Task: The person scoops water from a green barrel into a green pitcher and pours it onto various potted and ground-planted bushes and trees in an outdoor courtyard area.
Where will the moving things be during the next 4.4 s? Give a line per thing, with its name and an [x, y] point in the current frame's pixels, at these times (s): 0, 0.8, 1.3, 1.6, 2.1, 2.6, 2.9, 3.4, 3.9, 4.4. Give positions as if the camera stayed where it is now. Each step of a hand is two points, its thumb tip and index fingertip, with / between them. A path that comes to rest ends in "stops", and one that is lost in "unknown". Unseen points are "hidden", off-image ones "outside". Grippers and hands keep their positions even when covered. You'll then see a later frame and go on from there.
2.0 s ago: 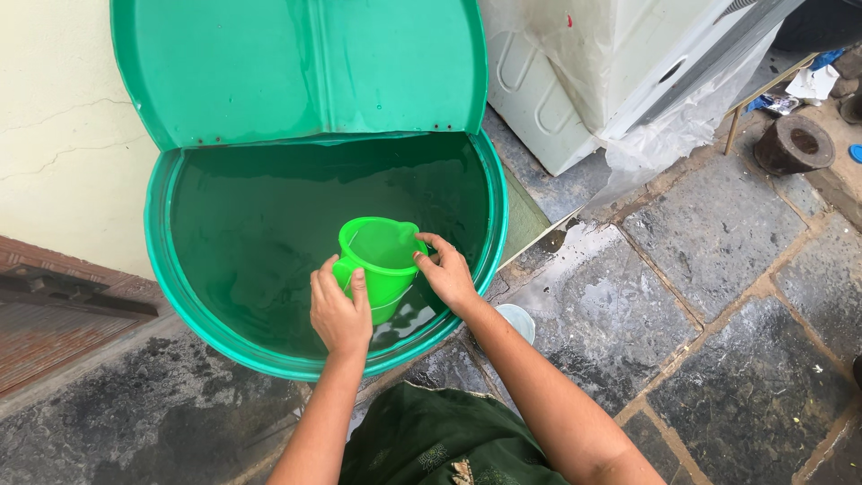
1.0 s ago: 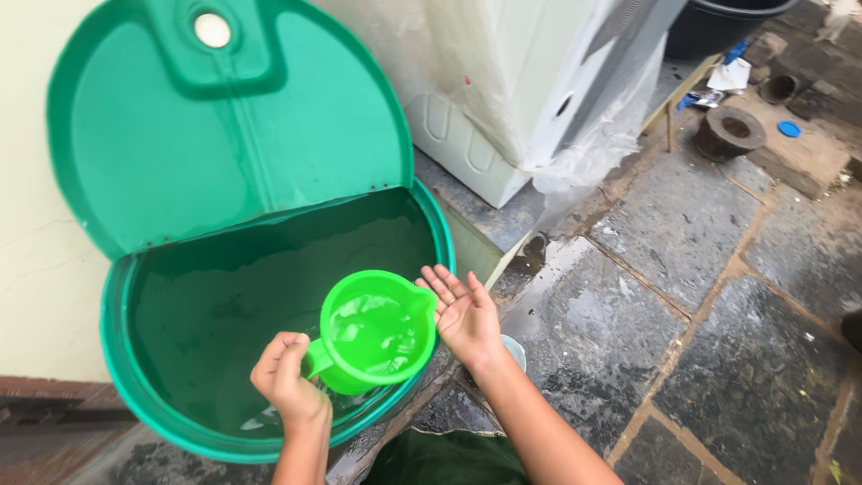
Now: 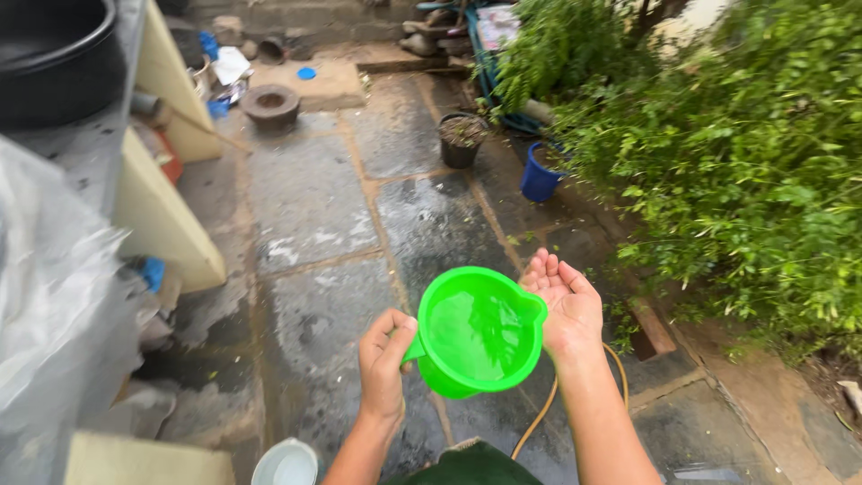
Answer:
green plastic pitcher: [478, 333] [651, 299] [652, 227] [637, 190] [618, 146] [631, 106] [631, 96] [626, 99] [620, 89] [607, 77]
left hand: [410, 326]/[414, 340] [613, 262]/[599, 273] [621, 199]/[607, 208] [608, 162]/[595, 172] [593, 117]/[583, 129] [604, 86]/[597, 96] [607, 77]/[598, 87] [603, 80]/[593, 89] [597, 70]/[590, 78] [586, 61]/[582, 67]
right hand: [563, 269]/[555, 262] [746, 324]/[736, 318] [750, 264]/[735, 260] [729, 224]/[713, 219] [703, 158]/[691, 157] [702, 103]/[698, 104] [698, 97]/[695, 97] [694, 99]/[690, 100] [691, 79]/[690, 77] [675, 68]/[672, 69]

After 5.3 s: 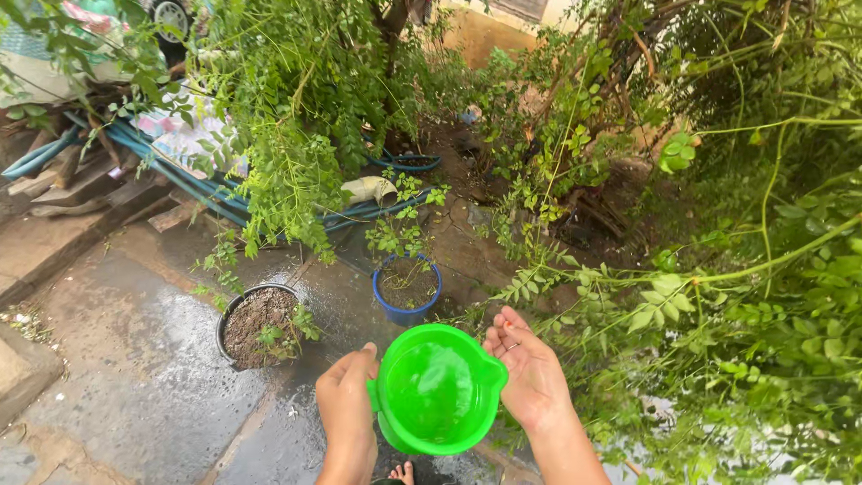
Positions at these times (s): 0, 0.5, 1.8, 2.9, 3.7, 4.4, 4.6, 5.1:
green plastic pitcher: [436, 389] [434, 354] [408, 220] [335, 204] [334, 202] [360, 228] [349, 226] [335, 210]
left hand: [368, 349]/[373, 378] [373, 316]/[379, 340] [375, 200]/[366, 214] [297, 180]/[288, 192] [290, 176]/[290, 192] [323, 198]/[328, 216] [310, 196]/[316, 210] [283, 187]/[289, 203]
right hand: [511, 327]/[506, 312] [509, 321]/[496, 300] [473, 195]/[464, 184] [424, 201]/[408, 191] [437, 170]/[417, 163] [377, 225]/[361, 222] [384, 199]/[369, 189] [437, 171]/[413, 162]

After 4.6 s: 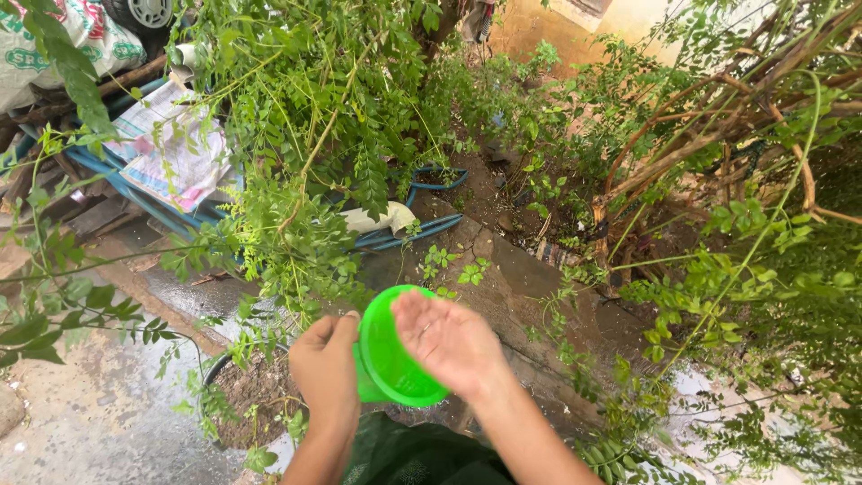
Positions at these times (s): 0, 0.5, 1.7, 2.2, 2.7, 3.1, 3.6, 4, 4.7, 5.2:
green plastic pitcher: [400, 350] [383, 333] [410, 354] [408, 351] [395, 349] [367, 348] [367, 348] [386, 347] [358, 344] [375, 332]
left hand: [350, 313]/[358, 332] [317, 308]/[326, 329] [354, 316]/[360, 339] [353, 314]/[361, 339] [329, 322]/[337, 345] [294, 328]/[305, 339] [294, 326]/[305, 347] [319, 313]/[331, 336] [278, 319]/[294, 339] [306, 298]/[318, 323]
right hand: [436, 300]/[419, 292] [501, 264]/[469, 248] [416, 314]/[394, 312] [421, 307]/[420, 309] [476, 202]/[491, 234] [490, 233]/[504, 237] [480, 266]/[487, 252] [458, 283]/[450, 283] [444, 274]/[424, 273] [445, 283]/[430, 281]

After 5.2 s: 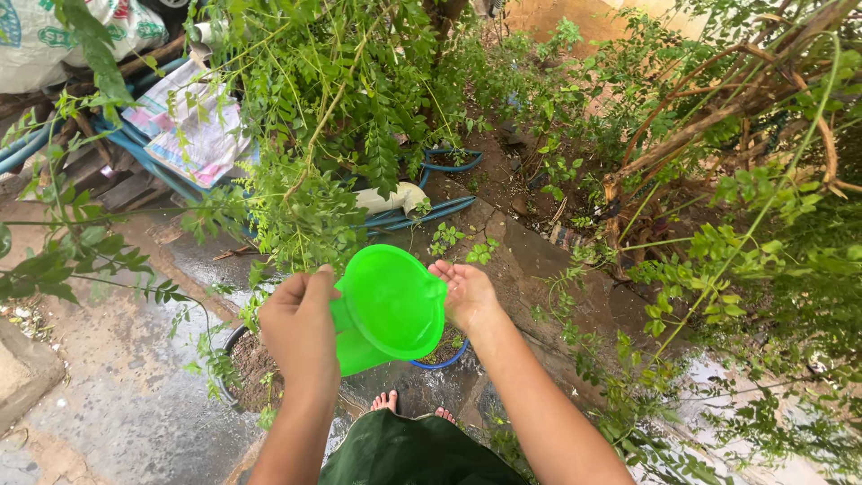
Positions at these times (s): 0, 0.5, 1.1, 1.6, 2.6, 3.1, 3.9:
green plastic pitcher: [387, 309] [371, 315] [381, 319] [415, 326] [362, 336] [294, 377] outside
left hand: [321, 270]/[331, 296] [293, 286]/[298, 302] [309, 289]/[314, 304] [358, 282]/[362, 304] [266, 307]/[279, 327] [174, 403]/[196, 413] outside
right hand: [457, 268]/[441, 265] [467, 269]/[445, 264] [499, 273]/[478, 264] [483, 278]/[466, 269] [488, 244]/[466, 228] [398, 256]/[377, 249] [245, 360]/[230, 371]

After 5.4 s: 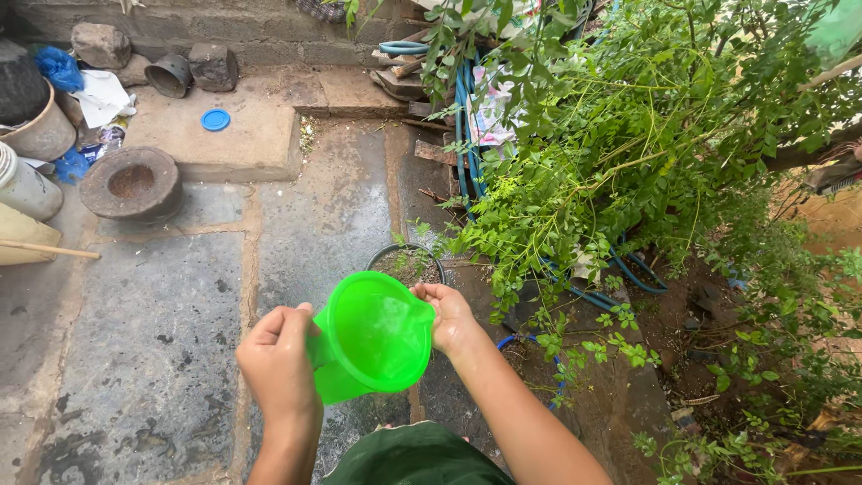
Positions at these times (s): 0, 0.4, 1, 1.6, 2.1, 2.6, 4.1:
green plastic pitcher: [372, 335] [340, 335] [367, 332] [368, 330] [373, 330] [335, 332] [379, 315]
left hand: [301, 308]/[311, 334] [259, 319]/[271, 337] [303, 307]/[311, 330] [298, 302]/[305, 324] [313, 298]/[321, 323] [260, 313]/[270, 333] [317, 284]/[325, 306]
right hand: [425, 287]/[419, 287] [436, 290]/[417, 288] [444, 293]/[431, 288] [462, 301]/[444, 300] [423, 292]/[408, 289] [422, 302]/[405, 306] [430, 285]/[412, 285]

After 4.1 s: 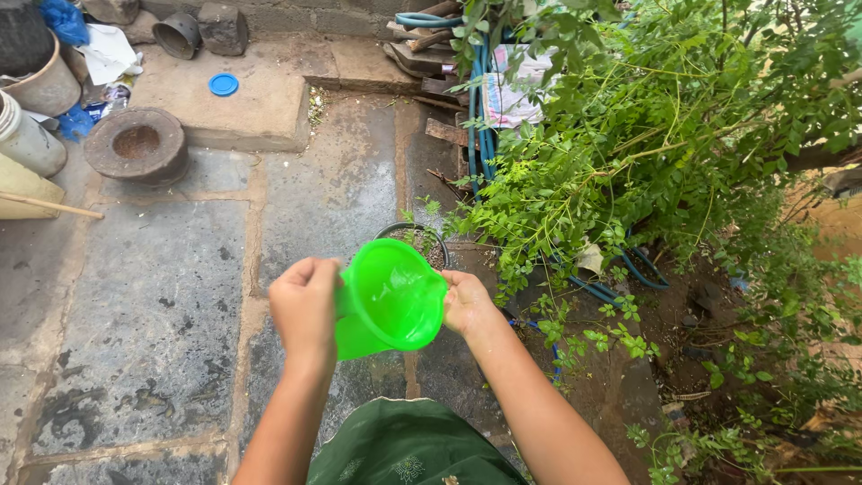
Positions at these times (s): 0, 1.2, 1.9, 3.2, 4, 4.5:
green plastic pitcher: [391, 299] [389, 303] [350, 311] [377, 304] [529, 341] [561, 342]
left hand: [330, 264]/[337, 287] [332, 267]/[339, 292] [281, 285]/[290, 304] [301, 269]/[313, 289] [489, 284]/[488, 303] [513, 277]/[515, 294]
right hand: [440, 270]/[422, 269] [443, 269]/[432, 266] [458, 272]/[437, 269] [498, 279]/[480, 272] [562, 331]/[554, 327] [712, 296]/[718, 288]

